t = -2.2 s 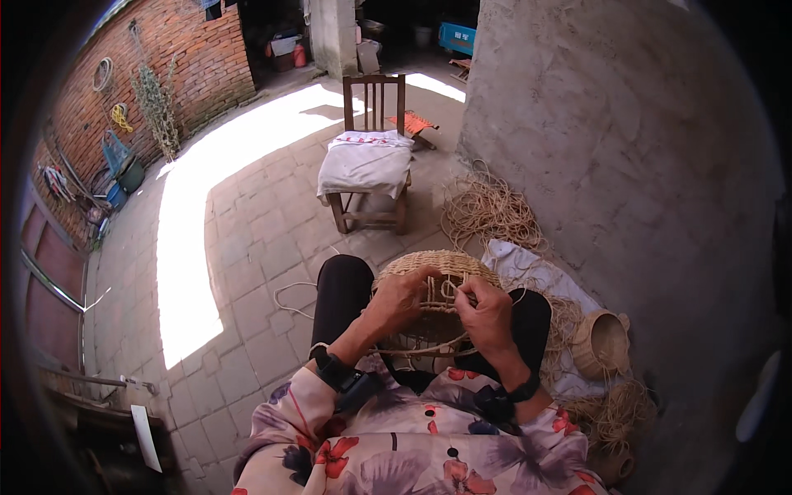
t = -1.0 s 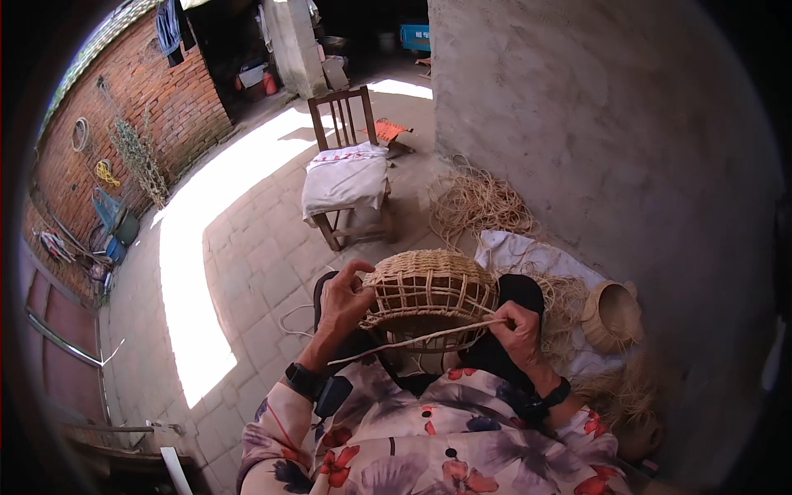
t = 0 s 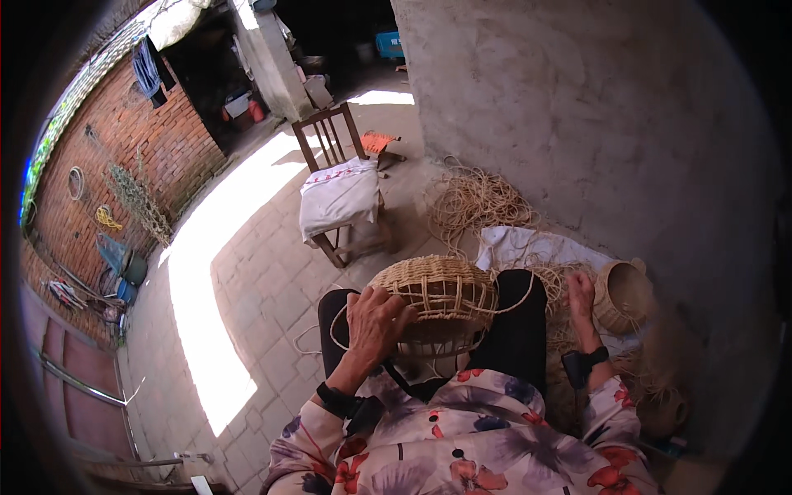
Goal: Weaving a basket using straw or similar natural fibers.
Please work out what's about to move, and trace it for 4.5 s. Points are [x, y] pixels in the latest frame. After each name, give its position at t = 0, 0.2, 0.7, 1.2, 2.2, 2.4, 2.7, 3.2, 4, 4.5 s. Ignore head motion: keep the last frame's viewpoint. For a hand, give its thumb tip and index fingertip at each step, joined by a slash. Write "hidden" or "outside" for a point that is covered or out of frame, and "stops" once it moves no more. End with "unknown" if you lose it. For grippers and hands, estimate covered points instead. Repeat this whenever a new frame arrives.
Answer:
partly woven straw basket: [431, 304] [430, 304] [431, 303] [432, 302] [435, 301] [434, 301] [432, 303] [430, 305] [424, 306] [415, 310]
straw weaving strand: [525, 295] [518, 290] [492, 311] [292, 308] [347, 333] [347, 333] [345, 332] [411, 306] [406, 318] [389, 326]
left hand: [408, 312]/[401, 309] [355, 311]/[349, 316] [394, 308]/[394, 300] [229, 316]/[231, 319] [437, 314]/[437, 312] [438, 314]/[436, 313] [433, 319]/[427, 314] [399, 316]/[397, 303] [382, 324]/[381, 322] [379, 313]/[381, 305]
right hand: [567, 274]/[566, 278] [540, 275]/[539, 278] [516, 281]/[517, 278] [521, 286]/[524, 285] [460, 328]/[462, 303] [459, 335]/[459, 311] [463, 338]/[461, 313] [448, 314]/[446, 304] [433, 321]/[424, 304] [392, 329]/[383, 317]

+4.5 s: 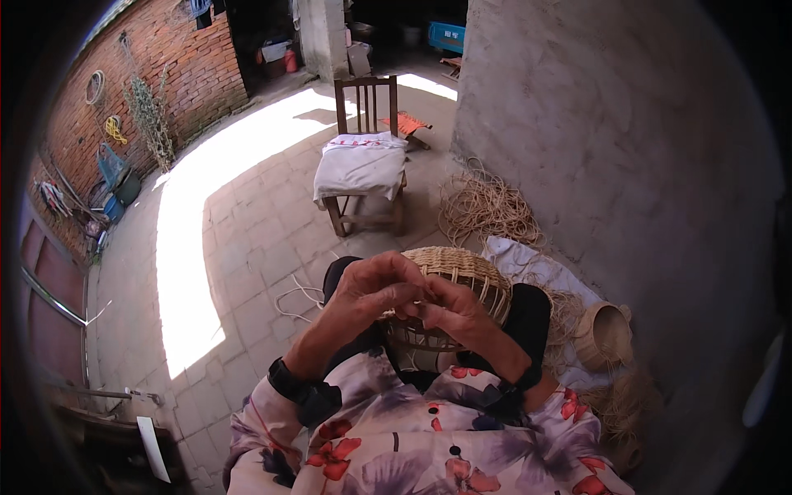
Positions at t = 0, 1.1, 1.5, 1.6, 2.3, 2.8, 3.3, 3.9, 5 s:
straw weaving strand: [415, 307] [401, 342] [429, 340] [429, 338] [434, 331] [432, 332] [422, 333] [414, 328] [501, 356]
left hand: [412, 290]/[416, 284] [414, 285]/[417, 262] [393, 283]/[391, 283] [398, 282]/[398, 281] [401, 269]/[399, 266] [451, 269]/[448, 265] [427, 286]/[436, 269] [430, 296]/[452, 265] [402, 284]/[407, 273]
right hand: [415, 310]/[405, 296] [447, 289]/[456, 289] [450, 288]/[450, 273] [454, 290]/[453, 269] [487, 290]/[490, 268] [457, 284]/[453, 267] [455, 291]/[458, 289] [443, 295]/[445, 289] [573, 282]/[566, 289]

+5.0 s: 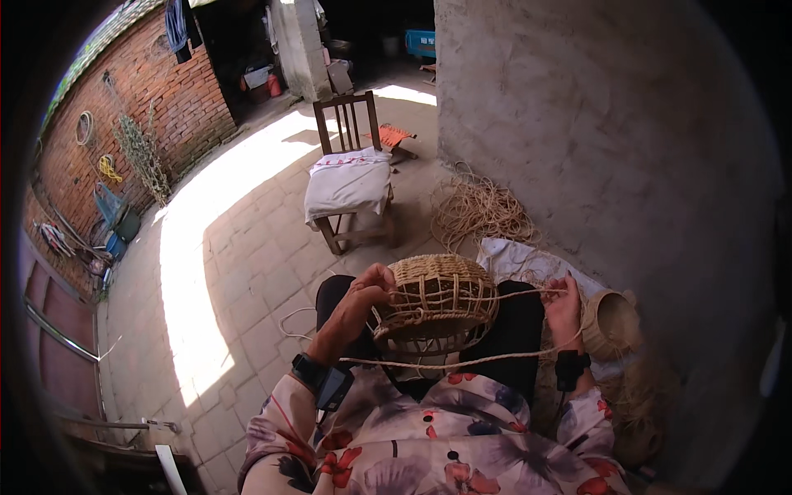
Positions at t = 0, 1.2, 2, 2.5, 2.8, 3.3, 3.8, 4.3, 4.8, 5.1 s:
straw weaving strand: [495, 358] [336, 306] [334, 291] [342, 291] [330, 308] [365, 331] [369, 326] [326, 315] [427, 319] [440, 304]
left hand: [387, 297]/[391, 286] [270, 306]/[266, 299] [287, 295]/[283, 299] [331, 300]/[326, 280] [366, 325]/[367, 319] [357, 333]/[359, 333] [350, 329]/[350, 328] [377, 346]/[369, 329] [394, 326]/[394, 324] [399, 321]/[398, 315]
right hand: [566, 275]/[560, 282] [555, 282]/[540, 278] [549, 284]/[538, 280] [470, 292]/[466, 285] [451, 320]/[438, 304] [463, 327]/[467, 302] [450, 328]/[450, 304] [441, 293]/[436, 279] [484, 297]/[484, 285] [493, 292]/[486, 278]

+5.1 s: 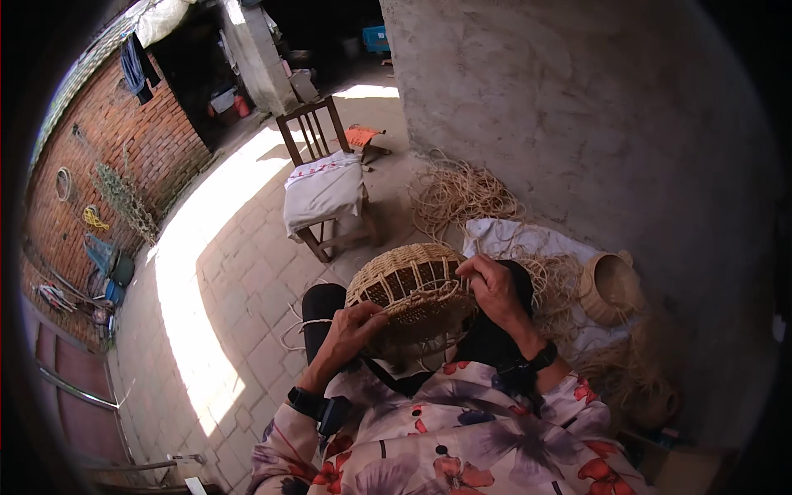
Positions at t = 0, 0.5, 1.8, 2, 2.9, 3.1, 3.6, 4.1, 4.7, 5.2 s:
partly woven straw basket: [412, 301] [412, 300] [400, 314] [410, 307] [394, 307] [393, 303] [394, 308] [407, 306] stops
straw weaving strand: [421, 297] [424, 291] [408, 245] [431, 242] [427, 384] [388, 276] [429, 383] [437, 380] [435, 377] [415, 358]
left hand: [383, 321]/[382, 314] [409, 306]/[400, 291] [381, 238]/[384, 227] [402, 253]/[403, 230] [360, 270]/[354, 247] [358, 272]/[347, 254] [370, 270]/[364, 254] [400, 292]/[398, 254] [394, 291]/[392, 255] [344, 317]/[346, 298]
right hand: [474, 277]/[464, 264] [451, 302]/[443, 283] [418, 256]/[410, 250] [439, 241]/[442, 248] [399, 257]/[396, 253] [385, 276]/[378, 276] [400, 272]/[400, 275] [411, 269]/[405, 263] [409, 269]/[409, 263] [429, 238]/[431, 240]

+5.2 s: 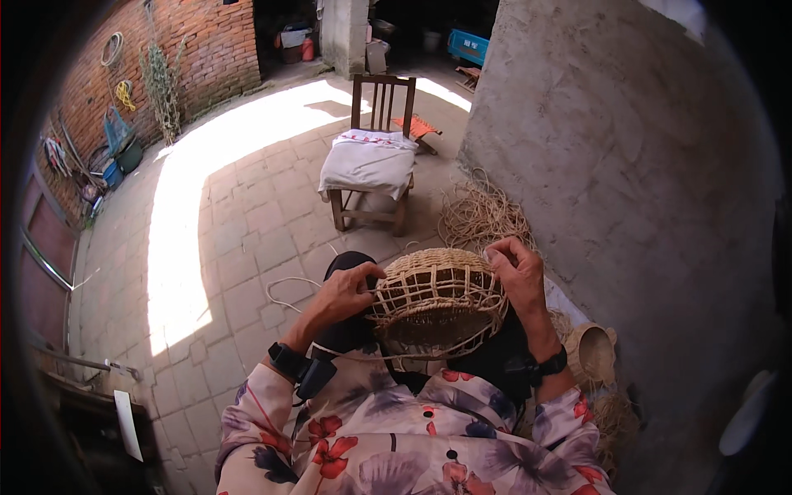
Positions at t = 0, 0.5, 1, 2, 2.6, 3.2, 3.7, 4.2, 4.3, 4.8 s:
partly woven straw basket: [438, 303] [440, 304] [443, 303] [442, 304] [441, 305] [437, 308] [442, 305] [460, 315] [461, 315] [449, 310]
straw weaving strand: [415, 356] [316, 295] [340, 305] [428, 302] [416, 301] [417, 310] [447, 355] [456, 291] [439, 342] [433, 332]
left hand: [373, 293]/[380, 276] [239, 291]/[230, 283] [256, 312]/[253, 294] [395, 307]/[390, 304] [388, 306]/[383, 304] [405, 320]/[394, 318] [441, 308]/[433, 304] [507, 272]/[518, 267] [502, 267]/[511, 263] [466, 288]/[480, 276]
right hand: [490, 252]/[489, 254] [538, 268]/[537, 271] [490, 269]/[487, 267] [489, 284]/[481, 292] [467, 269]/[467, 271] [471, 293]/[470, 278] [495, 299]/[501, 283] [471, 282]/[473, 255] [493, 283]/[487, 266] [497, 293]/[500, 297]

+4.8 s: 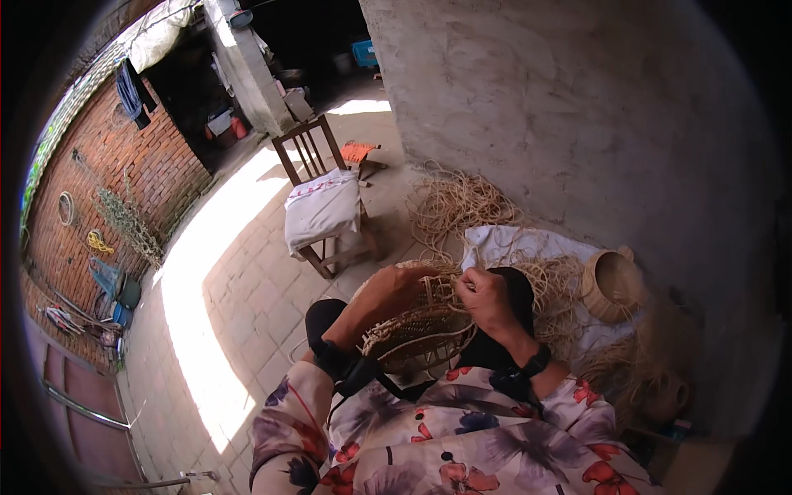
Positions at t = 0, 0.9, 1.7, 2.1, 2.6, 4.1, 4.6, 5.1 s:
partly woven straw basket: [417, 317] [403, 320] [410, 318] [407, 315] [401, 318] [400, 314] [409, 308] [410, 307]
straw weaving strand: [427, 338] [417, 367] [430, 365] [431, 364] [421, 357] [411, 360] [544, 231] [492, 268]
left hand: [423, 290]/[433, 272] [381, 263]/[384, 239] [401, 298]/[415, 261] [358, 299]/[364, 279] [352, 306]/[348, 292] [384, 308]/[382, 293] [358, 313]/[359, 301] [351, 319]/[345, 320]
right hand: [456, 281]/[462, 284] [407, 272]/[397, 271] [418, 293]/[421, 287] [442, 261]/[448, 257] [389, 263]/[391, 260] [427, 347]/[428, 334] [564, 199]/[551, 214] [516, 260]/[511, 267]

